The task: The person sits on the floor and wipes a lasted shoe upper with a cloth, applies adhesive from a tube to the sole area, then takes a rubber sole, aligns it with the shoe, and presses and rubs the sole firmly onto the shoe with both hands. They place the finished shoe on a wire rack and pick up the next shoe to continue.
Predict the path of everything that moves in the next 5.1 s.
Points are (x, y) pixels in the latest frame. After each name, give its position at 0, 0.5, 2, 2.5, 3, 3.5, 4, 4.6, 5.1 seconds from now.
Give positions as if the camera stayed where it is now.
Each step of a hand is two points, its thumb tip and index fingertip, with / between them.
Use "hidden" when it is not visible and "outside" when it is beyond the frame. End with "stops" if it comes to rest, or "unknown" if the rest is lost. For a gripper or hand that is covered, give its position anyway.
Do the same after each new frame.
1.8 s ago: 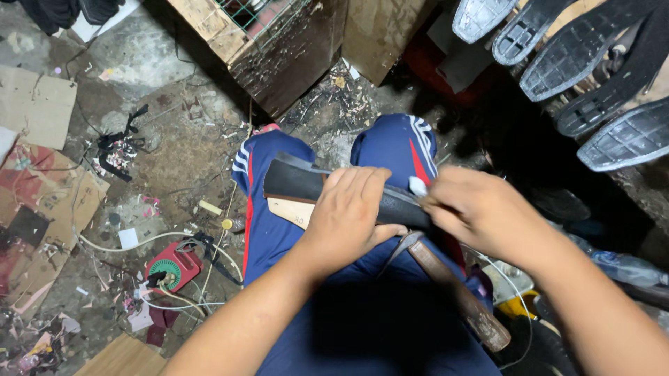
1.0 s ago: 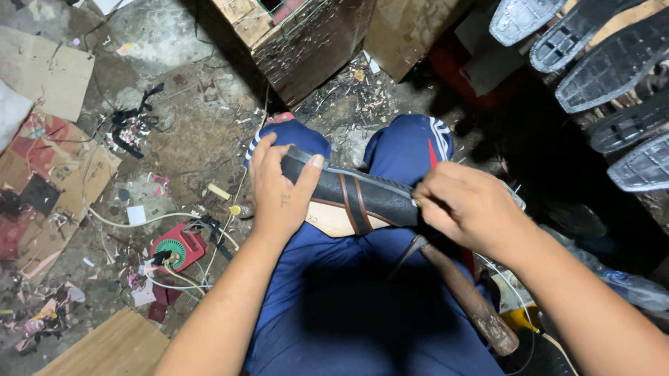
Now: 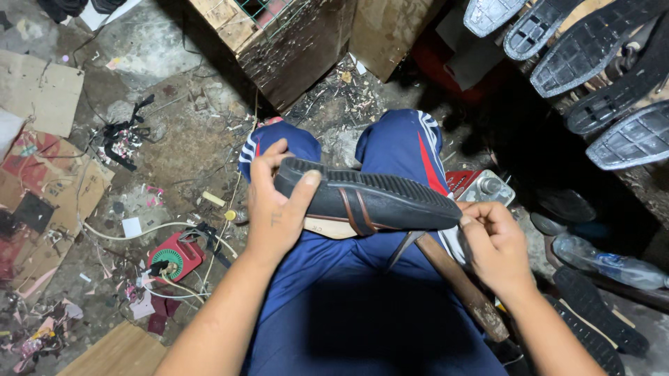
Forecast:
black shoe with brown strap on a wooden last: (361, 203) (275, 235) (282, 197) (326, 175) (326, 174) (323, 176) (324, 178) (323, 182) (316, 179)
small white cloth: (456, 238) (430, 232) (419, 230) (410, 145) (421, 156) (463, 176) (443, 182) (413, 206) (409, 211)
left hand: (313, 175)/(286, 160) (276, 164)/(262, 136) (218, 141)/(214, 135) (281, 129)/(277, 131) (280, 128)/(278, 131) (264, 133)/(264, 136) (275, 129)/(279, 132) (276, 134)/(273, 136) (273, 134)/(273, 132)
right hand: (467, 220)/(464, 216) (442, 231)/(437, 222) (454, 237)/(436, 219) (412, 188)/(393, 167) (429, 197)/(407, 172) (488, 180)/(477, 163) (467, 164)/(464, 156) (428, 193)/(433, 191) (405, 193)/(401, 185)

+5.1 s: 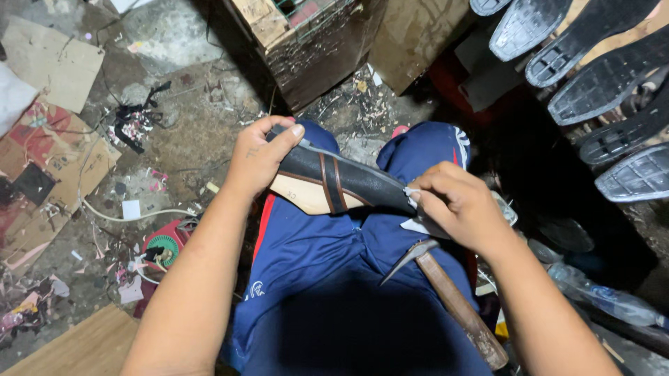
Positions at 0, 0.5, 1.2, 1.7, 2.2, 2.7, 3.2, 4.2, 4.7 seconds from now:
black shoe with brown strap on a wooden last: (332, 178) (332, 178) (339, 207) (343, 222) (335, 226) (279, 154) (250, 153) (243, 150) (255, 149)
small white cloth: (418, 214) (350, 157) (470, 241) (474, 253) (474, 260) (399, 283) (344, 283) (418, 189) (418, 189)
left hand: (299, 131)/(297, 130) (296, 130)/(293, 130) (248, 164)/(244, 145) (245, 171)/(249, 160) (208, 164)/(238, 153) (288, 182)/(310, 159) (287, 185)/(256, 142) (241, 213)/(283, 147) (270, 223)/(296, 153)
right hand: (416, 197)/(413, 190) (356, 159)/(356, 152) (497, 227)/(462, 197) (494, 239)/(466, 211) (494, 245)/(463, 215) (378, 282)/(366, 268) (345, 268)/(332, 246) (449, 195)/(465, 168) (425, 244)/(428, 232)

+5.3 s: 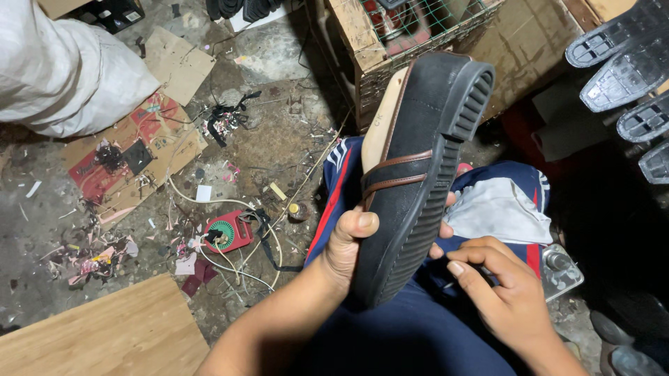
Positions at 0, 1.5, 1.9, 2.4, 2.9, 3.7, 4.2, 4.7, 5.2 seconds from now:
black shoe with brown strap on a wooden last: (413, 172) (442, 198) (483, 247) (465, 253) (453, 239) (447, 231) (436, 241) (427, 237) (428, 235)
small white cloth: (497, 212) (497, 212) (497, 212) (497, 212) (525, 199) (509, 211) (524, 185) (524, 185) (523, 232)
left hand: (371, 218)/(437, 180) (423, 280)/(426, 193) (415, 295)/(427, 227) (443, 268)/(450, 193) (481, 227)/(479, 176) (477, 212)/(470, 169) (480, 245)/(487, 204) (445, 211)/(444, 174) (295, 192)/(288, 192)
right hand: (454, 270)/(451, 259) (514, 262)/(513, 197) (588, 247)/(500, 199) (571, 259)/(473, 206) (538, 214)/(502, 213) (515, 201)/(525, 190) (551, 210)/(562, 195) (544, 198)/(554, 203) (528, 215)/(534, 213)

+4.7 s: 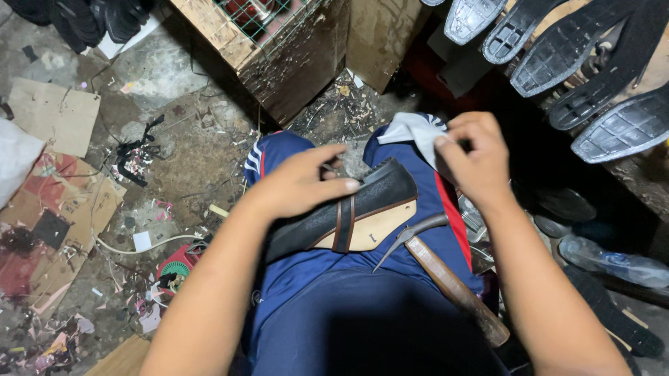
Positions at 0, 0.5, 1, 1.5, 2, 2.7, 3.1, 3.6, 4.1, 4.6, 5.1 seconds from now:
black shoe with brown strap on a wooden last: (347, 216) (347, 214) (334, 204) (331, 208) (332, 221) (351, 205) stops
small white cloth: (418, 134) (428, 181) (393, 169) (379, 174) (380, 189) (299, 207) (298, 215) (306, 220) (295, 211) (421, 196) (435, 198)
plastic bottle with red label and yellow cap: (238, 225) (238, 225) (216, 217) (232, 216) (180, 193) (185, 219) (160, 220) (156, 220) (179, 217) (200, 211) (212, 241)
left hand: (350, 186)/(344, 147) (220, 210)/(215, 212) (229, 222)/(199, 202) (232, 213)/(222, 209) (167, 192)/(149, 181) (284, 226)/(274, 186) (283, 217)/(282, 183) (280, 207)/(281, 193) (278, 220)/(280, 186) (207, 216)/(194, 209) (223, 236)/(211, 233)
right hand: (440, 141)/(449, 142) (427, 163)/(432, 159) (393, 149)/(391, 149) (380, 161)/(370, 151) (379, 173)/(376, 164) (309, 215)/(309, 202) (309, 215)/(306, 204) (306, 217)/(302, 205) (302, 222)/(298, 207) (391, 182)/(391, 173) (413, 180)/(413, 174)

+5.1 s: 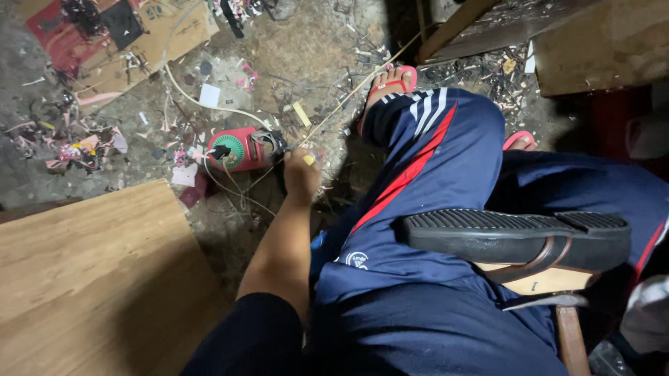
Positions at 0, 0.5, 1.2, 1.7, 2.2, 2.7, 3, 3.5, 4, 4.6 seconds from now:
black shoe with brown strap on a wooden last: (523, 245) (523, 245) (561, 264) (555, 260) (553, 260) (557, 261) (552, 259) (555, 258) (580, 259) outside
small white cloth: (648, 311) outside outside outside outside outside outside outside outside outside
plastic bottle with red label and yellow cap: (311, 159) (323, 175) stops
left hand: (319, 156)/(309, 146) (429, 171)/(423, 130) (579, 320)/(619, 253) (573, 321)/(609, 250) (571, 320)/(608, 249) (571, 319)/(610, 249) (572, 316)/(606, 247) (576, 319)/(606, 248) (585, 326)/(618, 245) outside
right hand: (637, 277)/(634, 266) outside outside outside outside outside outside outside outside outside

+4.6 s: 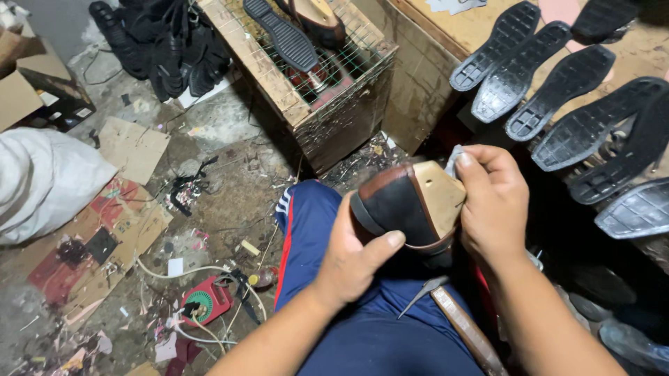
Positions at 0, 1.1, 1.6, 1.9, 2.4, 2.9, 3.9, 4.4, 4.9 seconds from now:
black shoe with brown strap on a wooden last: (410, 209) (385, 214) (384, 218) (392, 217) (373, 219) (384, 227) (389, 222) (394, 223) (375, 224)
small white cloth: (456, 162) (374, 230) (398, 221) (351, 237) (415, 243) (370, 262) (351, 273) (352, 258) (447, 220)
left hand: (405, 236)/(390, 178) (387, 257)/(348, 205) (385, 257)/(339, 211) (391, 266)/(343, 215) (353, 255)/(323, 210) (325, 227)/(344, 207) (331, 218)/(347, 203) (330, 224)/(350, 209) (321, 225)/(334, 206)
right hand: (465, 157)/(462, 154) (383, 246)/(378, 226) (404, 226)/(402, 216) (364, 258)/(361, 240) (421, 248)/(418, 234) (373, 280)/(370, 266) (360, 295)/(350, 287) (352, 242)/(356, 235) (456, 193)/(457, 192)

